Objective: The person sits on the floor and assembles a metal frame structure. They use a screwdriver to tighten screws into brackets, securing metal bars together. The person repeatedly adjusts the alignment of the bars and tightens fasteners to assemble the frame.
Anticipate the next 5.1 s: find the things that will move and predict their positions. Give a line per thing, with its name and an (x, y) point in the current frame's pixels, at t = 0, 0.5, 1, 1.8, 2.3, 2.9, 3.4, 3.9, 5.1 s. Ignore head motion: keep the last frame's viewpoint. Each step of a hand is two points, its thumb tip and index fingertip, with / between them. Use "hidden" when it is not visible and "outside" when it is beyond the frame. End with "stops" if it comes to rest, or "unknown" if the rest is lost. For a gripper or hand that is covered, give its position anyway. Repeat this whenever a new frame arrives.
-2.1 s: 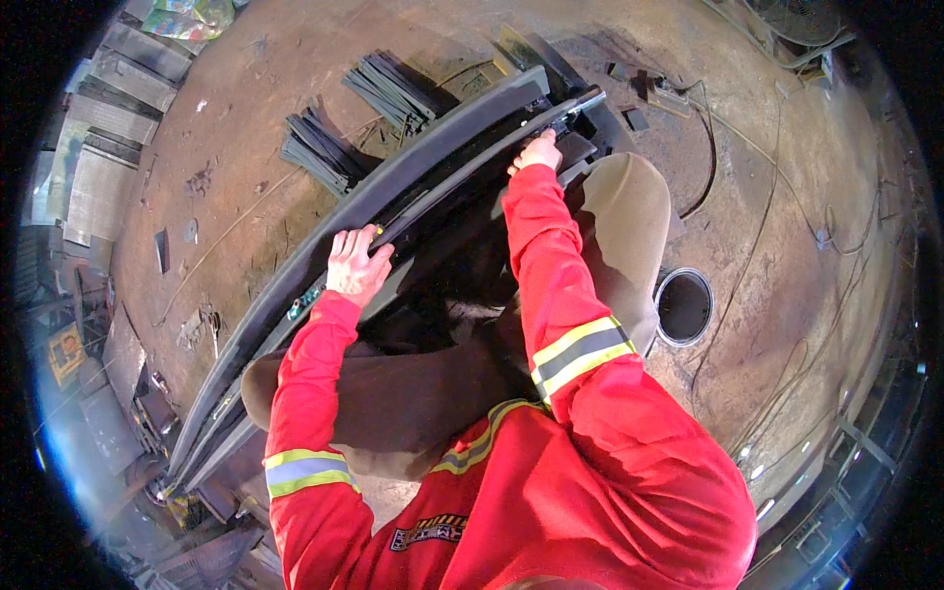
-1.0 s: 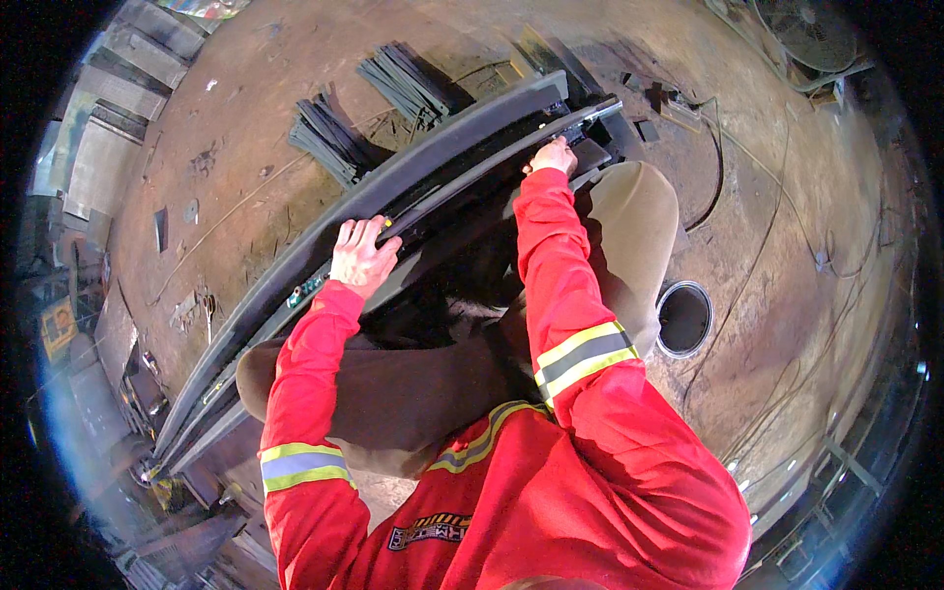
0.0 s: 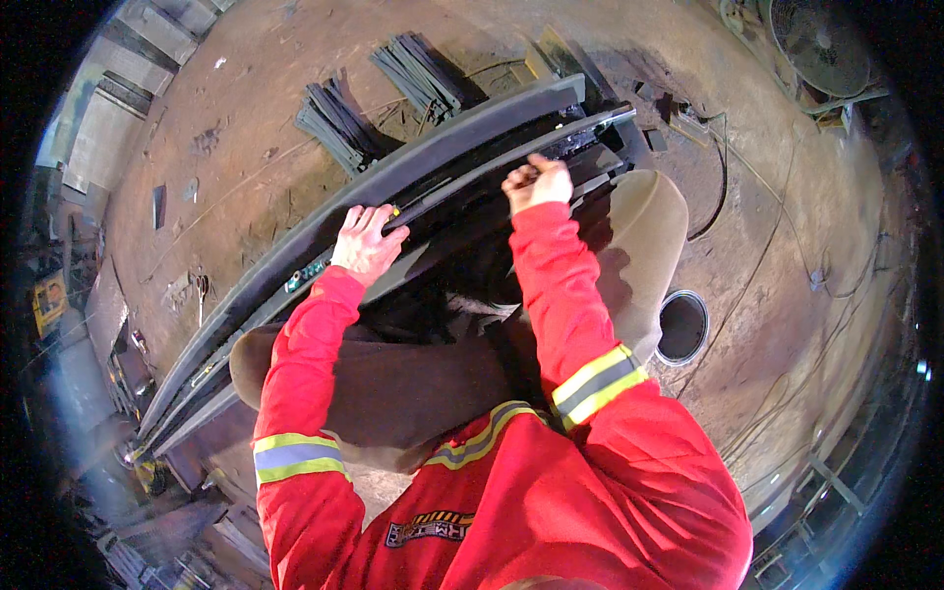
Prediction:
left hand: (395, 243)/(406, 230) (393, 237)/(403, 230) (390, 244)/(406, 227) (383, 245)/(400, 228) (369, 228)/(373, 201) (384, 240)/(387, 214) stops
right hand: (534, 158)/(534, 162) (444, 218)/(439, 219) (428, 235)/(427, 227) (400, 230)/(407, 223) (402, 228)/(405, 225) stops

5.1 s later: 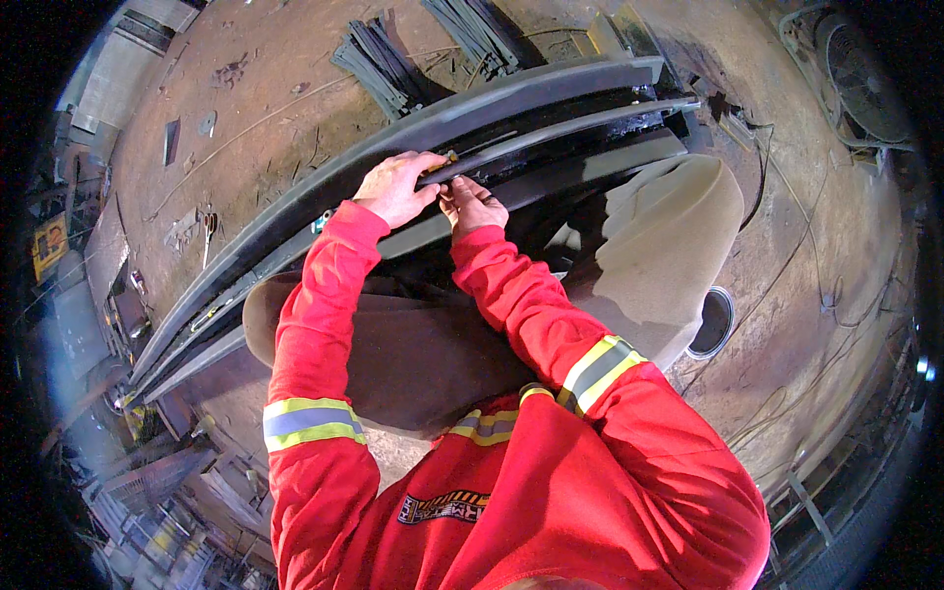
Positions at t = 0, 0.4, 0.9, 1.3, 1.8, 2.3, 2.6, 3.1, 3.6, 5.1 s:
left hand: (433, 189)/(439, 162) (430, 189)/(438, 162) (430, 189)/(440, 160) (431, 188)/(441, 160) (435, 190)/(441, 162) (450, 178)/(442, 164) (450, 178)/(443, 162) (448, 178)/(440, 163) (436, 186)/(437, 164) (422, 189)/(436, 159)
right hand: (457, 179)/(454, 177) (459, 176)/(452, 183) (458, 181)/(452, 182) (458, 181)/(453, 179) (460, 180)/(452, 182) (463, 176)/(446, 189) (467, 175)/(455, 177) (462, 177)/(447, 185) (461, 178)/(449, 188) (450, 176)/(431, 182)

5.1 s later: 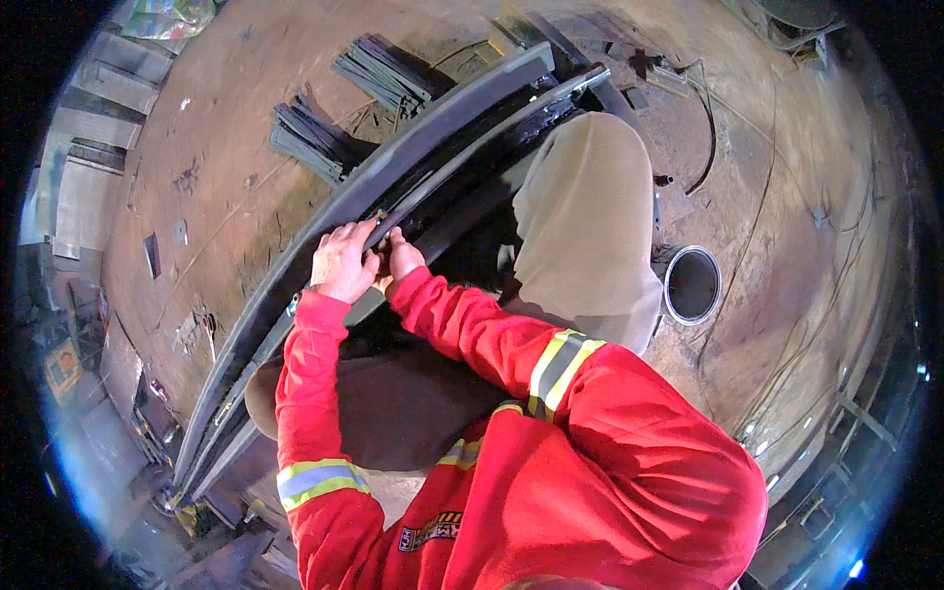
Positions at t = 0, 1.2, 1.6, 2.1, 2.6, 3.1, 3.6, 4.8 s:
small cylindrical metal fitting: (664, 180) (664, 180) (664, 180) (673, 182) (605, 119) (551, 131) (549, 136) (552, 126)
left hand: (367, 252)/(371, 222) (360, 253)/(366, 222) (362, 253)/(366, 221) (371, 248)/(367, 208) (406, 129)/(408, 102) (520, 131)/(523, 99) stops
right hand: (395, 229)/(380, 241) (377, 229)/(358, 241) (600, 187)/(588, 191) (660, 177)/(670, 180) (590, 125)/(595, 120) (547, 136)/(562, 127) (540, 139)/(557, 125) (541, 129)/(556, 123)

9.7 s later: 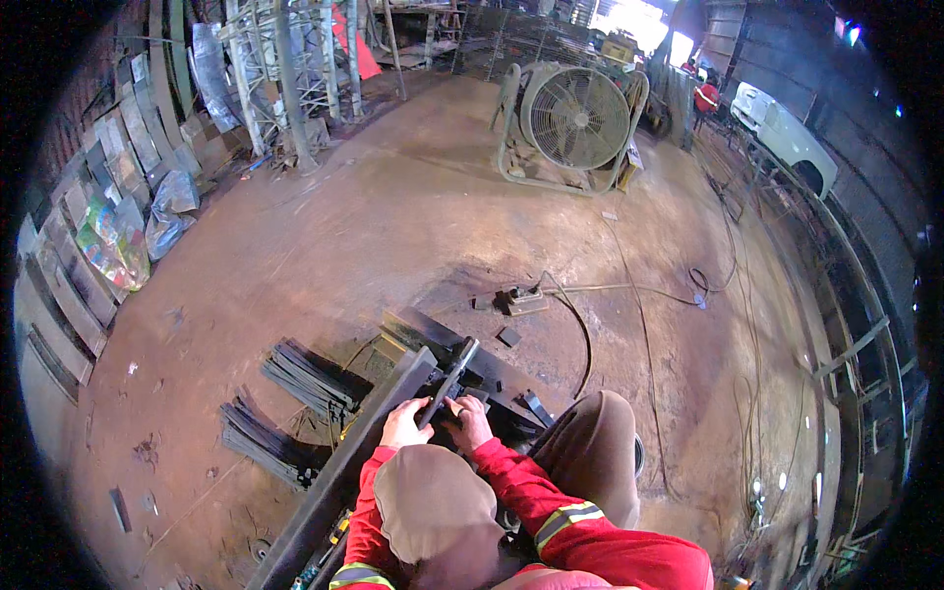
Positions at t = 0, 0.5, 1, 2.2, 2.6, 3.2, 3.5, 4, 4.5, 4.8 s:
yellow and black screwdriver: (347, 518) (347, 518) (347, 518) (340, 516) (305, 504) (408, 468) (426, 471) (418, 479) (431, 494) (430, 513)
small cylindrical metal fitting: hidden hidden hidden (450, 402) (452, 395) (470, 389) (478, 389) (479, 394) (486, 402) (483, 410)
left hand: (429, 426)/(426, 398) (437, 422)/(435, 394) (440, 418)/(436, 390) (339, 521)/(333, 515) (307, 519)/(302, 512) (393, 486)/(388, 465) (410, 488)/(404, 469) (409, 496)/(399, 482) (428, 514)/(408, 497) (426, 533)/(405, 516)
right hand: (443, 420)/(446, 399) (458, 402)/(460, 396) (476, 395)/(479, 391) (469, 396)/(443, 388) (468, 397)/(451, 385) (485, 403)/(472, 381) (492, 403)/(480, 381) (493, 410)/(481, 383) (500, 417)/(488, 387) (499, 427)/(485, 395)

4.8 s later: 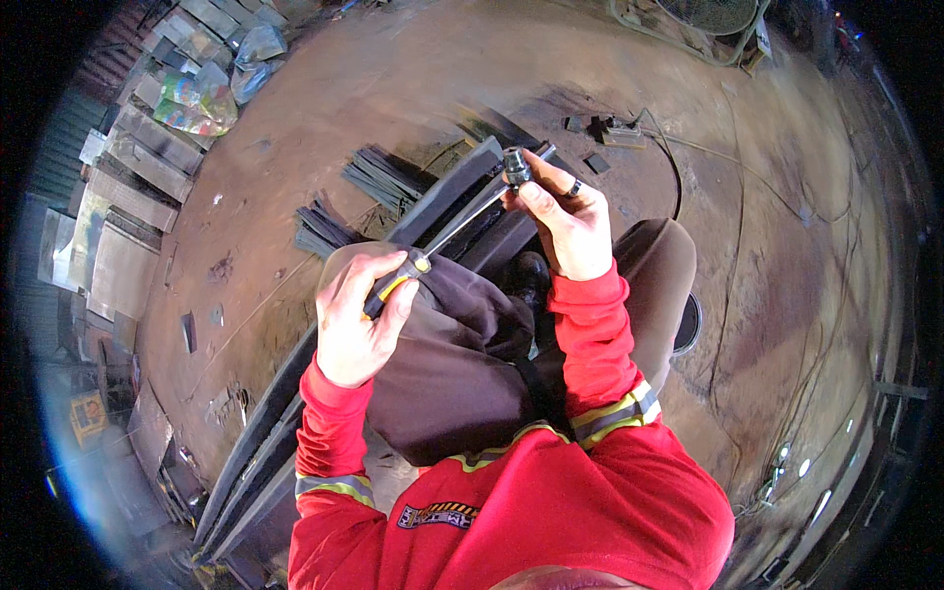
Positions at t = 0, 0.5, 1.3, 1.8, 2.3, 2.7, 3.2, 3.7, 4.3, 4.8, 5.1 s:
yellow and black screwdriver: (423, 261) (413, 260) (446, 251) (456, 251) (459, 256) (472, 261) (498, 256) (490, 223) (491, 215) (496, 205) (504, 184)
small cylindrical metal fitting: (515, 168) (498, 167) (497, 186) (498, 201) (495, 208) (500, 203) (511, 216) hidden hidden hidden hidden
left hand: (413, 284)/(397, 259) (403, 279)/(391, 259) (436, 256)/(429, 242) (450, 252)/(446, 246) (447, 246)/(457, 253) (457, 255)/(472, 264) (501, 259)/(500, 266) (470, 228)/(469, 198) (476, 229)/(487, 216) (490, 205)/(498, 191) (508, 181)/(515, 164)
right hand: (527, 189)/(521, 156) (512, 184)/(502, 156) (505, 200)/(516, 172) (504, 213)/(502, 198) (505, 219)/(502, 205) (512, 213)/(507, 199) (514, 230)/(513, 204) (506, 214)/(510, 207) stops

